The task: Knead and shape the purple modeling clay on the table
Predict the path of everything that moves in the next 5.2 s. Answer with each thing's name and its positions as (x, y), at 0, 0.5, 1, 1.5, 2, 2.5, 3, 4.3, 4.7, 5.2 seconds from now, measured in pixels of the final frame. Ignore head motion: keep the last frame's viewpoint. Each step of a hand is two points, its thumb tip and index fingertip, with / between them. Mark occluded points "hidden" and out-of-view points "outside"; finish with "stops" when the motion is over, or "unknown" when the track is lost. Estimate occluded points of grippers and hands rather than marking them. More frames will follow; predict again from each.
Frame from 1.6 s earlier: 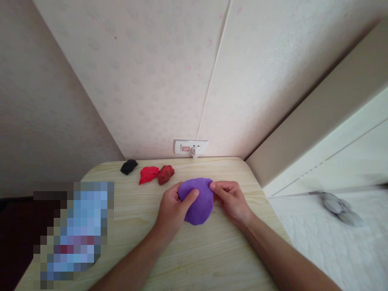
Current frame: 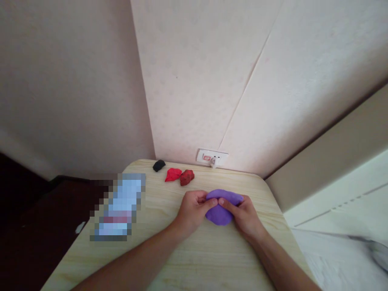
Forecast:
purple modeling clay: (222, 207) (225, 205) (225, 205) (224, 201) (224, 200) (220, 200) (217, 203) (213, 206) stops
left hand: (220, 201)/(218, 201) (220, 202)/(218, 205) (222, 200)/(218, 206) (214, 192)/(208, 204) (215, 193)/(211, 202) (220, 198)/(218, 200) (218, 196)/(218, 197) (216, 195)/(214, 196) (215, 193)/(212, 198) (213, 191)/(210, 197)
right hand: (218, 201)/(215, 199) (226, 191)/(222, 197) (227, 191)/(224, 198) (219, 204)/(217, 192) (221, 202)/(218, 191) (222, 198)/(218, 199) (222, 197)/(219, 205) (218, 204)/(216, 211) (218, 207)/(216, 212) (216, 210)/(214, 217)

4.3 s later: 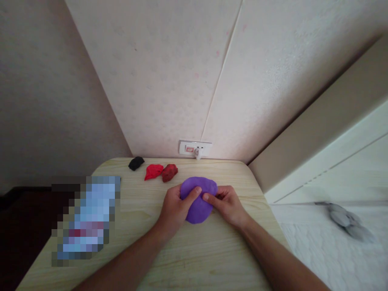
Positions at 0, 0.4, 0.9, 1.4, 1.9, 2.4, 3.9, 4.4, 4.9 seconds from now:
purple modeling clay: (198, 200) (198, 200) (196, 198) (199, 202) (199, 202) (200, 200) (205, 193) (209, 192) (213, 190)
left hand: (201, 187)/(200, 188) (199, 186)/(198, 190) (197, 184)/(196, 190) (201, 187)/(200, 188) (201, 188)/(200, 187) (198, 186)/(199, 189) (208, 196)/(206, 193) (207, 192)/(205, 192) (207, 192)/(205, 197)
right hand: (204, 197)/(202, 203) (203, 201)/(202, 205) (201, 204)/(201, 210) (204, 197)/(204, 210) (208, 189)/(208, 209) (204, 195)/(205, 205) (205, 192)/(207, 200) (204, 192)/(204, 194) (206, 190)/(208, 188)

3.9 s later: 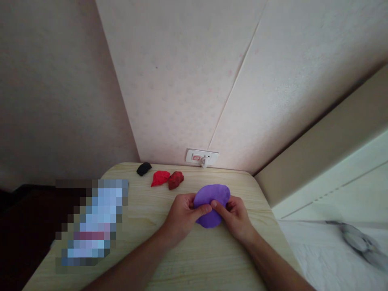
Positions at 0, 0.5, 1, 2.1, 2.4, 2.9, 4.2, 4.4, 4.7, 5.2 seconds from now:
purple modeling clay: (212, 204) (216, 203) (220, 201) (219, 202) (221, 199) (222, 197) (209, 201) (209, 200) (207, 202) (204, 205)
left hand: (215, 207)/(213, 203) (214, 203)/(212, 203) (215, 203)/(212, 207) (213, 203)/(209, 203) (215, 205)/(211, 204) (213, 201)/(210, 203) (210, 201)/(209, 198) (207, 195)/(209, 200) (205, 195)/(208, 200) (204, 194)/(202, 202)
right hand: (212, 203)/(213, 211) (212, 203)/(211, 204) (213, 200)/(214, 198) (213, 200)/(213, 197) (215, 196)/(215, 193) (213, 201)/(214, 193) (215, 200)/(212, 206) (215, 200)/(210, 201) (216, 201)/(211, 205) (211, 209)/(207, 211)

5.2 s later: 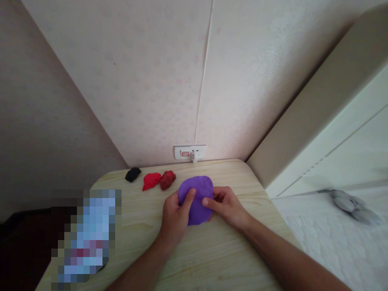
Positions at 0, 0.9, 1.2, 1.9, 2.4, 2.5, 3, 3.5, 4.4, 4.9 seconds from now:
purple modeling clay: (196, 200) (194, 201) (193, 201) (202, 186) (207, 187) (207, 187) (207, 186) (207, 186) (208, 181) (206, 180)
left hand: (195, 190)/(195, 197) (189, 188)/(188, 204) (189, 186)/(188, 203) (206, 198)/(202, 191) (206, 197)/(204, 199) (205, 197)/(203, 199) (207, 200)/(204, 195) (202, 198)/(202, 195) (202, 195)/(200, 190) (199, 193)/(199, 191)
right hand: (202, 203)/(200, 206) (202, 206)/(201, 218) (202, 202)/(202, 214) (203, 200)/(203, 200) (206, 193)/(207, 199) (206, 193)/(206, 199) (209, 190)/(207, 197) (210, 192)/(208, 197) (205, 196)/(207, 186) (205, 195)/(208, 186)

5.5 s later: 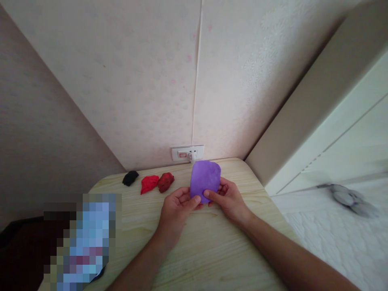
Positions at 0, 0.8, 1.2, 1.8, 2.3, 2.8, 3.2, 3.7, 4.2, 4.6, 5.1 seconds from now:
purple modeling clay: (205, 181) (204, 182) (200, 186) (194, 192) (193, 193) (195, 193) (198, 193) (198, 189) (202, 196) (198, 196) (197, 197)
left hand: (200, 195)/(199, 191) (203, 197)/(200, 196) (200, 195)/(198, 192) (193, 190)/(194, 186) (189, 187)/(192, 188) (192, 189)/(193, 187) (195, 191)/(195, 187) (190, 188)/(193, 184) (194, 188)/(196, 185) (195, 193)/(191, 191) (196, 192)/(197, 196)
right hand: (203, 195)/(206, 189) (201, 205)/(201, 201) (200, 209)/(200, 204) (200, 212)/(201, 211) (204, 196)/(205, 203) (207, 187)/(205, 192) (206, 191)/(203, 191) (208, 186)/(205, 191) (208, 185)/(208, 191) (203, 197)/(202, 191) (204, 197)/(203, 188)

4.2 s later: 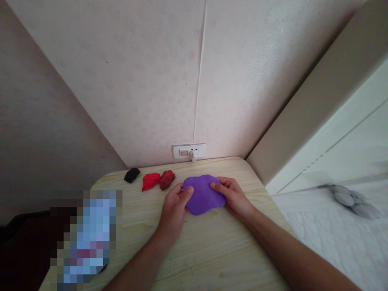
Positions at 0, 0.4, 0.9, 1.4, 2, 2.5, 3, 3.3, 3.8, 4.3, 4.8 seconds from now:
purple modeling clay: (203, 194) (199, 194) (198, 194) (198, 190) (207, 186) (207, 187) (208, 187) (207, 188) (208, 188) (207, 193) (207, 191)
left hand: (195, 186)/(197, 183) (196, 191)/(193, 188) (198, 190)/(198, 194) (193, 186)/(195, 187) (201, 192)/(203, 198) (203, 194)/(201, 200) (203, 195)/(201, 201) (203, 194)/(203, 200) (203, 194)/(202, 201) (203, 194)/(201, 197) (200, 194)/(198, 196)
right hand: (210, 184)/(209, 189) (204, 195)/(203, 189) (205, 195)/(204, 186) (203, 192)/(202, 191) (212, 178)/(212, 174) (213, 178)/(214, 171) (214, 178)/(215, 170) (213, 180)/(212, 173) (212, 181)/(210, 173) (210, 184)/(209, 176) (211, 182)/(208, 178)

